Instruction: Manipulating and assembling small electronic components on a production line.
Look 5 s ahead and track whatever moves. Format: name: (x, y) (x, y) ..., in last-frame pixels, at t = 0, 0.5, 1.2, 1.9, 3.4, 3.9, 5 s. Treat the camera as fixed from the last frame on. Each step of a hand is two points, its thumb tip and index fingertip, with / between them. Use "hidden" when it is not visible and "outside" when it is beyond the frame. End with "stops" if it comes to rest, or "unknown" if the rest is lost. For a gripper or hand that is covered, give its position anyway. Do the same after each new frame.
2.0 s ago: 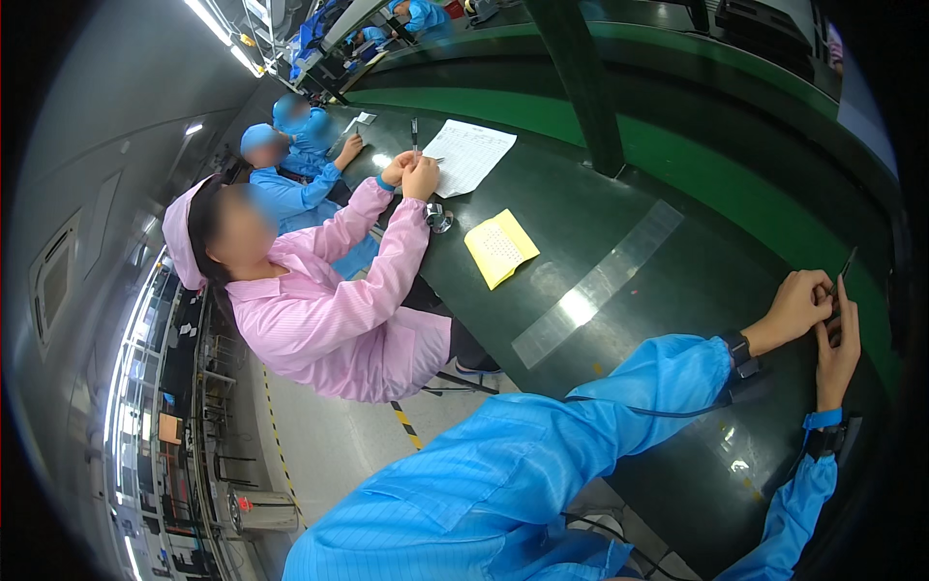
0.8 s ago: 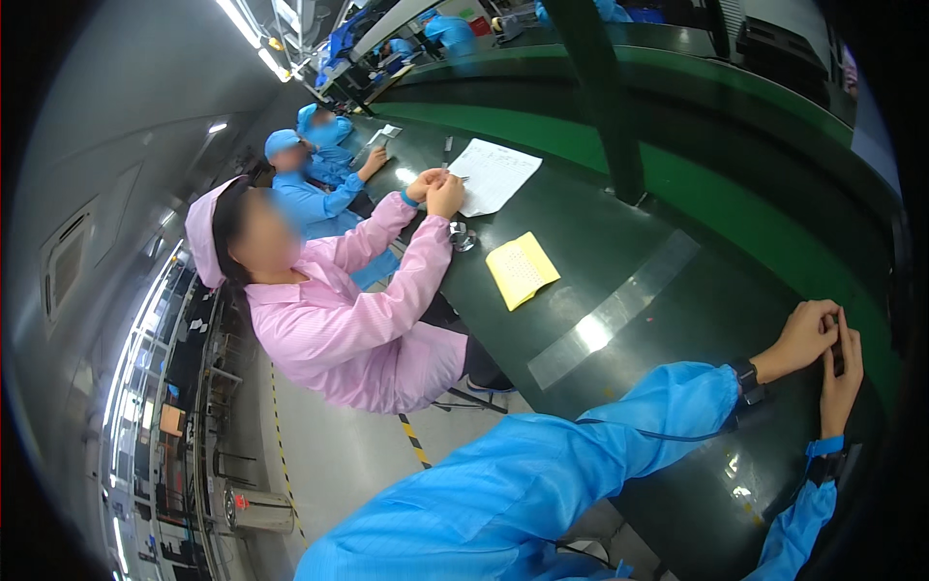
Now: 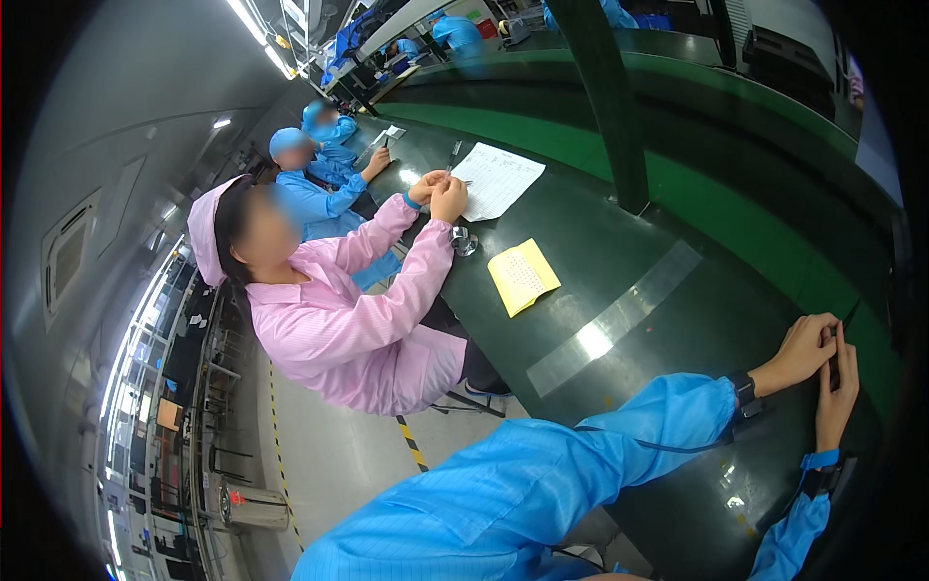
left hand: (830, 341)/(834, 328) (830, 340)/(834, 325) (830, 335)/(836, 313) (833, 331)/(842, 306) (832, 331)/(841, 304) (829, 331)/(840, 306) (830, 334)/(837, 316)

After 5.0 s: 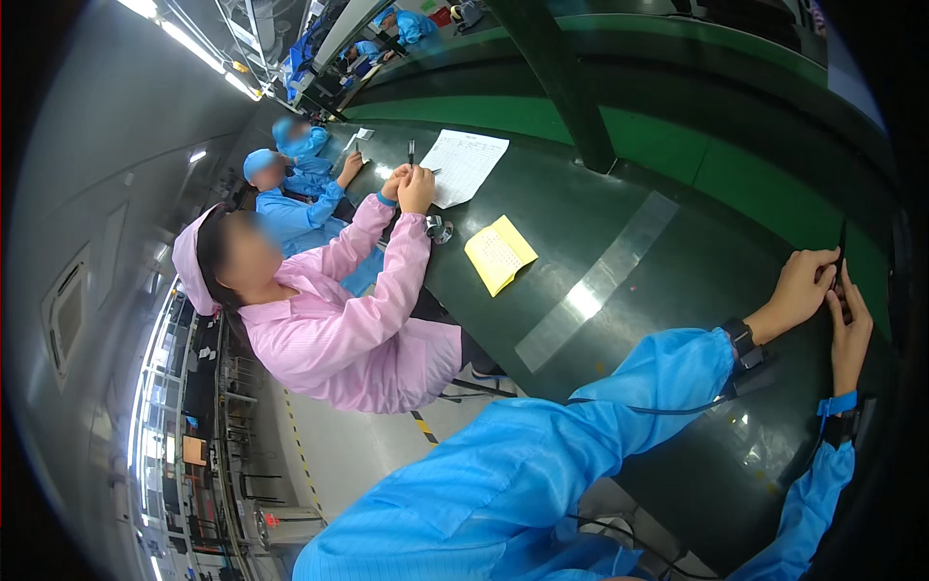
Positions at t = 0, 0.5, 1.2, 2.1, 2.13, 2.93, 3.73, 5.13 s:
black tweezers: (840, 256) (838, 253) (845, 265) (820, 240) (821, 239) (843, 248) stops
left hand: (830, 268)/(835, 248) (826, 271)/(831, 244) (833, 266)/(838, 250) (814, 246)/(809, 223) (815, 246)/(810, 224) (837, 264)/(836, 249) (832, 273)/(830, 258) (833, 274)/(832, 265)

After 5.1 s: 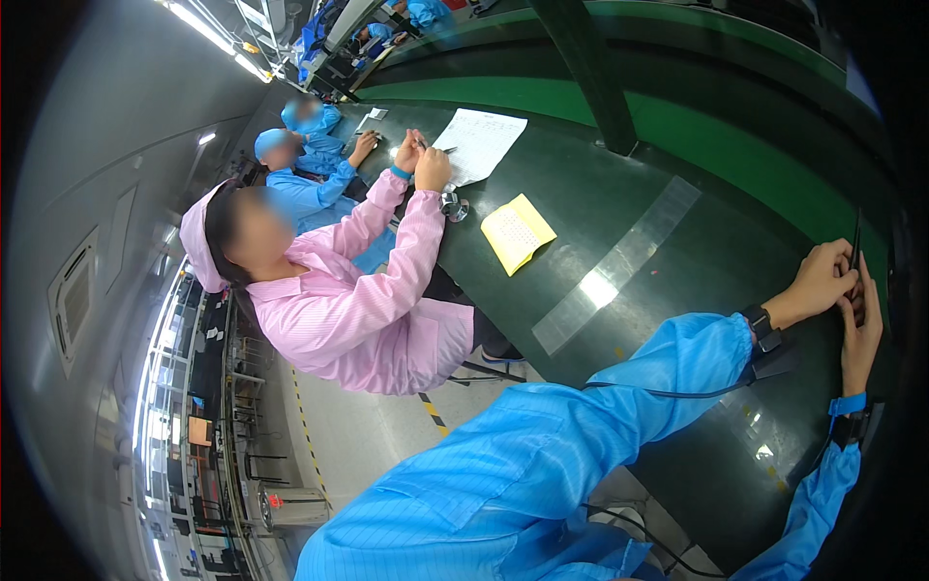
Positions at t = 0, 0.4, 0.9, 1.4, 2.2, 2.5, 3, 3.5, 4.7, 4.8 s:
black tweezers: (855, 253) (855, 247) (855, 248) (861, 255) (857, 259) (860, 278) (853, 255) (846, 251) (868, 272) (869, 272)
left hand: (849, 275)/(849, 266) (853, 271)/(851, 265) (852, 273)/(853, 268) (852, 283)/(848, 283) (853, 281)/(852, 285) (857, 284)/(854, 281) (851, 263)/(852, 274) (837, 235)/(840, 230) (848, 270)/(845, 261) (849, 275)/(846, 266)
right hand: (846, 298)/(863, 260) (846, 297)/(861, 259) (846, 299)/(861, 260) (845, 302)/(867, 259) (837, 307)/(865, 260) (838, 305)/(866, 259) (832, 299)/(859, 253) (850, 287)/(856, 259) (879, 287)/(889, 267) (880, 286)/(891, 266)

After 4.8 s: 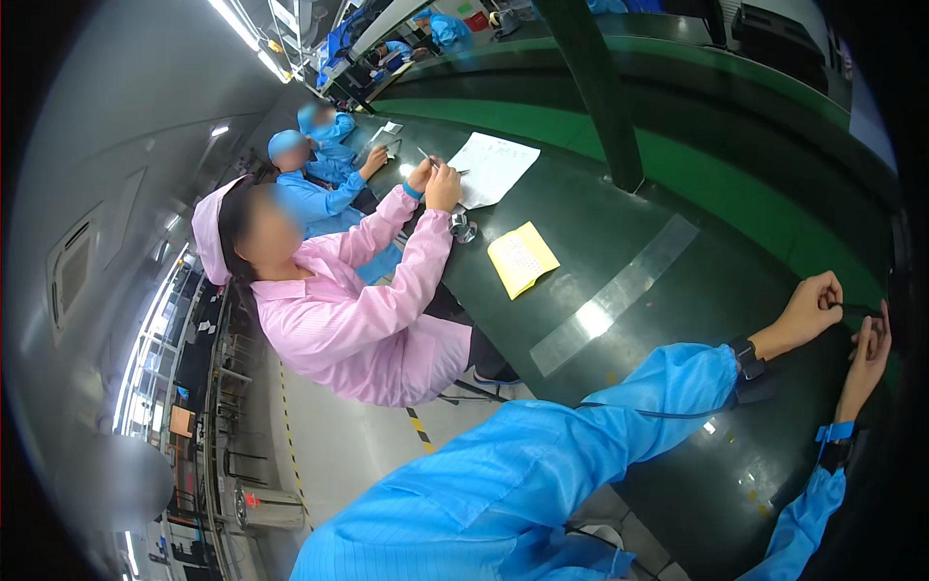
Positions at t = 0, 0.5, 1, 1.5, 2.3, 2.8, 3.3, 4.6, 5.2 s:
black tweezers: (856, 308) (848, 312) (847, 320) stops
left hand: (836, 310)/(834, 303) (839, 323)/(836, 311) (842, 315)/(838, 312) (839, 315)/(836, 318) (840, 318)/(839, 316) (841, 329)/(838, 319) (840, 324)/(840, 321) (834, 326)/(831, 315) (838, 327)/(839, 311)
right hand: (868, 321)/(880, 302) (862, 320)/(870, 299) (855, 325)/(863, 311) (850, 330)/(857, 308) (853, 325)/(861, 300) (855, 326)/(865, 301) (858, 323)/(870, 304) (851, 324)/(853, 318) (858, 324)/(858, 318)

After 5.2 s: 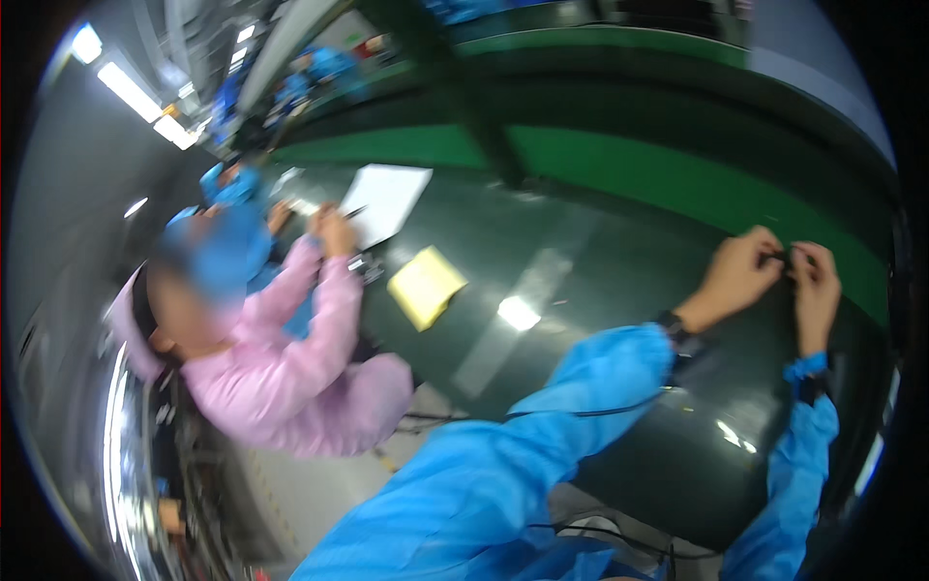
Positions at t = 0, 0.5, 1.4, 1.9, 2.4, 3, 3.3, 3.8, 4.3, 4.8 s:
black tweezers: (781, 259) (760, 250) (753, 248) (754, 246) (760, 251) (785, 243) (782, 248) (769, 255) (750, 270) (749, 263)
left hand: (777, 265)/(773, 249) (759, 258)/(757, 248) (754, 254)/(753, 243) (759, 253)/(760, 236) (745, 217)/(759, 215) (691, 176)/(749, 191) unknown
right hand: (799, 253)/(798, 247) (786, 251)/(789, 251) (770, 251)/(777, 250) (766, 249)/(765, 254) (769, 252)/(769, 251) (782, 246)/(782, 237) (780, 250)/(780, 248) (767, 261)/(769, 253) (750, 272)/(748, 261) (756, 264)/(756, 252)

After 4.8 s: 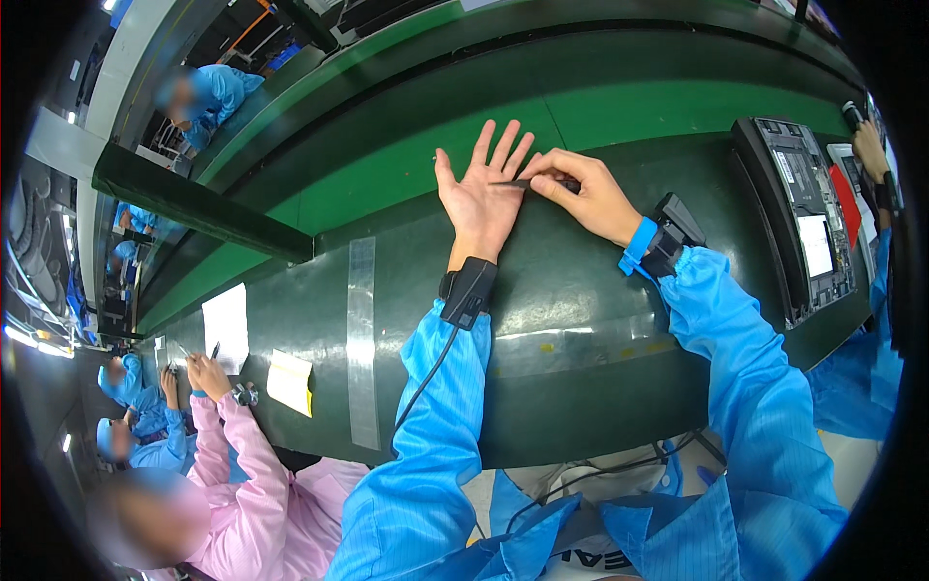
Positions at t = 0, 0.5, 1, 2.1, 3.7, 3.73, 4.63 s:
black tweezers: (531, 183) (531, 200) (531, 203) (530, 198) (544, 168) stops
left hand: (438, 147)/(497, 121) (428, 157)/(478, 121) unknown
right hand: (537, 179)/(533, 168) (537, 201)/(529, 193) (538, 200)/(531, 194) (538, 197)/(529, 188) (544, 170)/(550, 171) stops

